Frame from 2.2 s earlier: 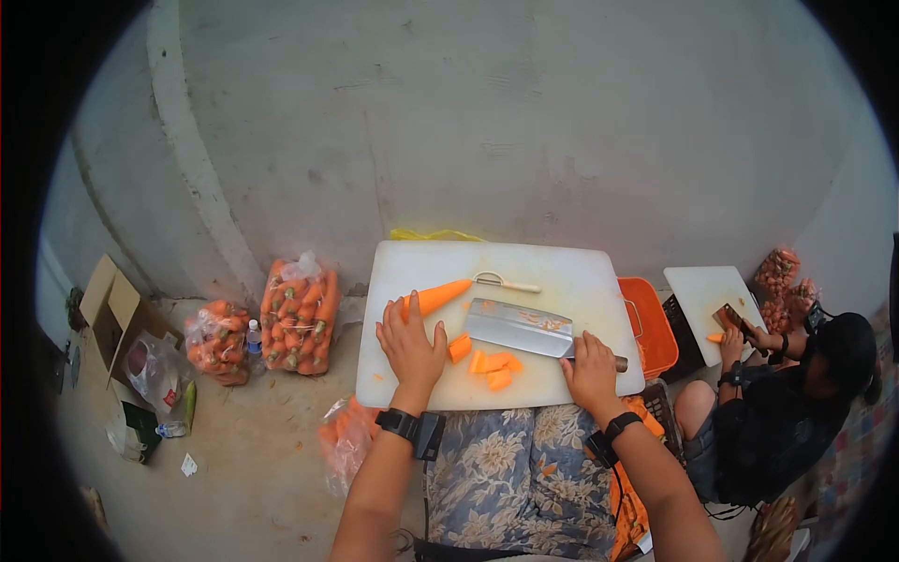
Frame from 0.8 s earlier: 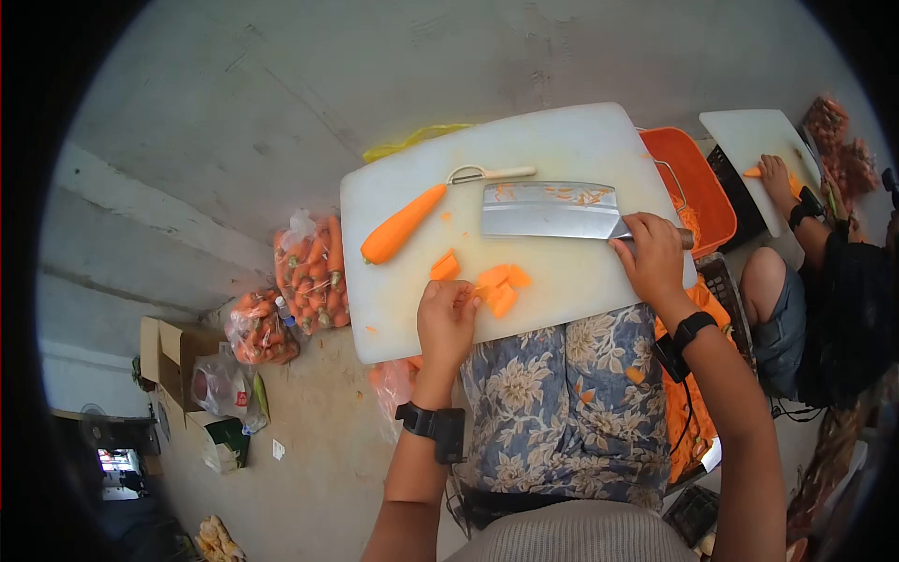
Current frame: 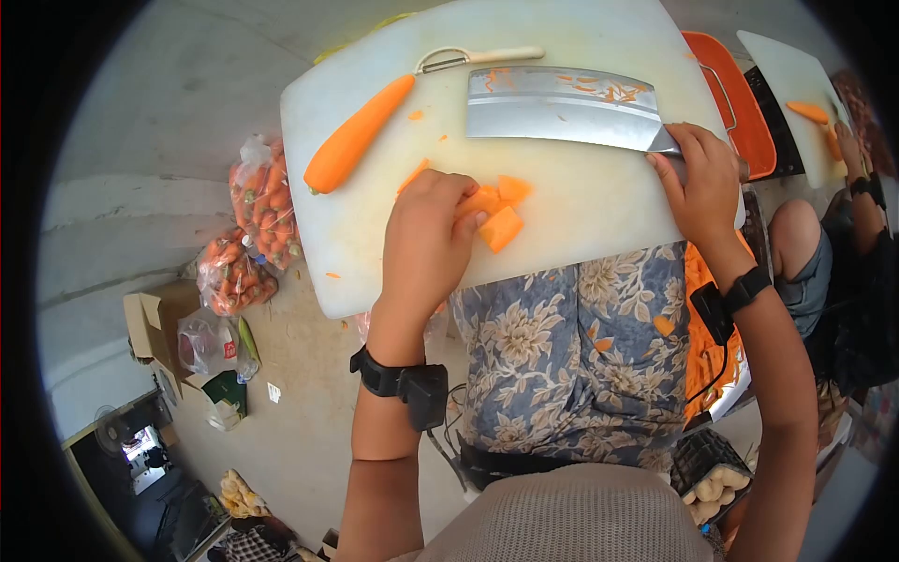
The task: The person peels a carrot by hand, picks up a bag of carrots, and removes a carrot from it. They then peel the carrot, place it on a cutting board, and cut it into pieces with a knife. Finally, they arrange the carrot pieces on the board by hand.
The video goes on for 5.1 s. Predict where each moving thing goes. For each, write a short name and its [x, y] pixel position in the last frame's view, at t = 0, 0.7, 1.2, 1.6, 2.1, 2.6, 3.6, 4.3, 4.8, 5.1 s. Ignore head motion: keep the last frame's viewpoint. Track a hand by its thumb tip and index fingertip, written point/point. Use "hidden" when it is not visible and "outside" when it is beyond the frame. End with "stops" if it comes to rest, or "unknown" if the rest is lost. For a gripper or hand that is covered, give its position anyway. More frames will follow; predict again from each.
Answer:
pile of thin carrot slices: [494, 211] [499, 218] [509, 216] [529, 216] [535, 215] [528, 220] [519, 220] [524, 216] [530, 215] [531, 220]
left hand: [472, 218]/[467, 189] [500, 237]/[482, 209] [516, 236]/[509, 214] [528, 260]/[519, 226] [536, 234]/[525, 201] [517, 253]/[497, 217] [487, 251]/[490, 233] [512, 248]/[497, 216] [526, 248]/[506, 208] [521, 242]/[516, 206]
right hand: [658, 157]/[675, 131] [659, 155]/[674, 132] [659, 155]/[676, 134] [658, 155]/[675, 131] [660, 155]/[675, 133] [659, 330]/[664, 309] [722, 355]/[719, 334] [565, 223]/[534, 194] [569, 239]/[553, 208] [564, 238]/[547, 209]

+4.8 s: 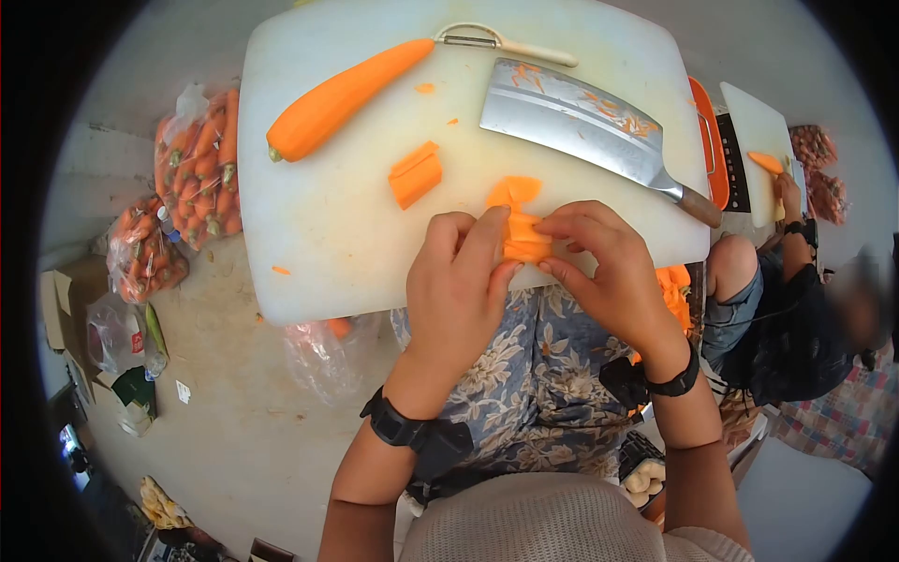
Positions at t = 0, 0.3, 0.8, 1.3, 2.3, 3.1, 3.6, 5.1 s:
left hand: [513, 268]/[501, 222] [505, 260]/[511, 221] [504, 258]/[508, 227] [509, 261]/[513, 230] [468, 222]/[459, 210] [476, 216]/[486, 186] [503, 208]/[502, 197] [520, 264]/[508, 224]
right hand: [558, 263]/[550, 230] [554, 263]/[548, 231] [568, 261]/[566, 231] [555, 259]/[564, 208] [550, 197]/[543, 182] [562, 267]/[564, 219] [559, 263]/[559, 226] [562, 270]/[566, 219]

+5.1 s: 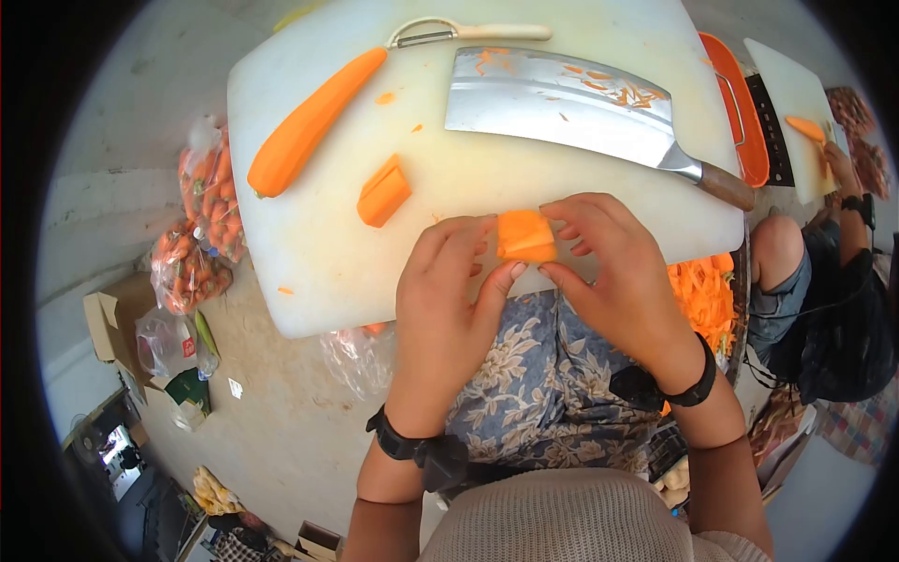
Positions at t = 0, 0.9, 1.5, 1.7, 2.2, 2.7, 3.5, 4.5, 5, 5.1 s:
steel cleaver with wooden handle: [576, 105] [576, 105] [576, 105] [576, 105] [576, 105] [576, 105] [571, 107] [555, 240] [575, 251] [573, 251]
pile of thin carrot slices: [525, 236] [528, 236] [523, 234] [523, 235] [521, 234] [525, 237] [522, 233] [521, 220] [520, 214] [518, 213]
left hand: [513, 267]/[495, 226] [512, 267]/[487, 209] [494, 257]/[498, 226] [502, 262]/[501, 224] [493, 250]/[494, 222] [502, 258]/[504, 226] [516, 267]/[522, 227] [511, 279]/[523, 253] stops
right hand: [561, 270]/[559, 214] [576, 277]/[585, 199] [557, 265]/[550, 199] [556, 263]/[544, 202] [558, 256]/[543, 217] [552, 262]/[538, 218] [678, 180]/[664, 121] [688, 267]/[662, 227] [701, 273]/[679, 238] [700, 266]/[677, 234]

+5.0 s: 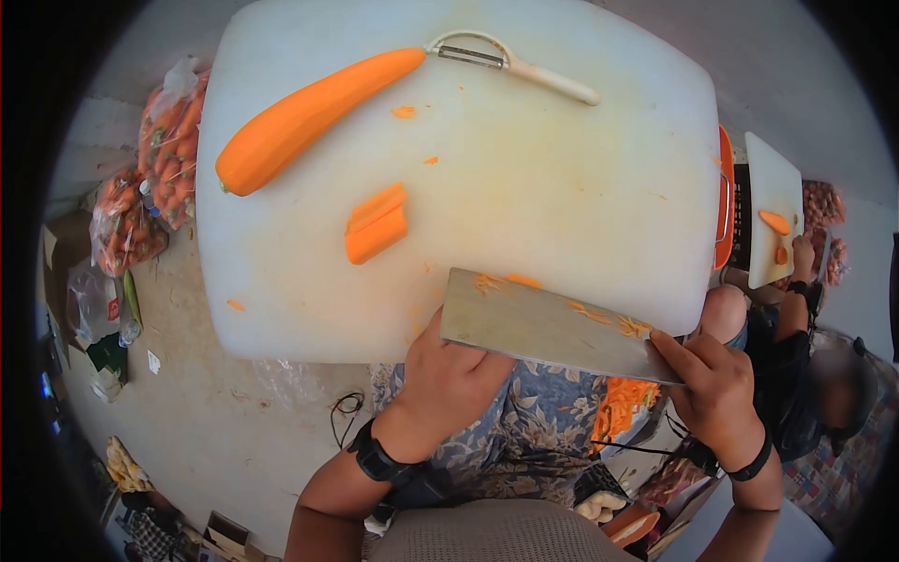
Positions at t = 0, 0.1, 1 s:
steel cleaver with wooden handle: [565, 329] [562, 327] [530, 328]
right hand: [670, 367]/[663, 339] [670, 360]/[662, 334] [663, 361]/[643, 321]

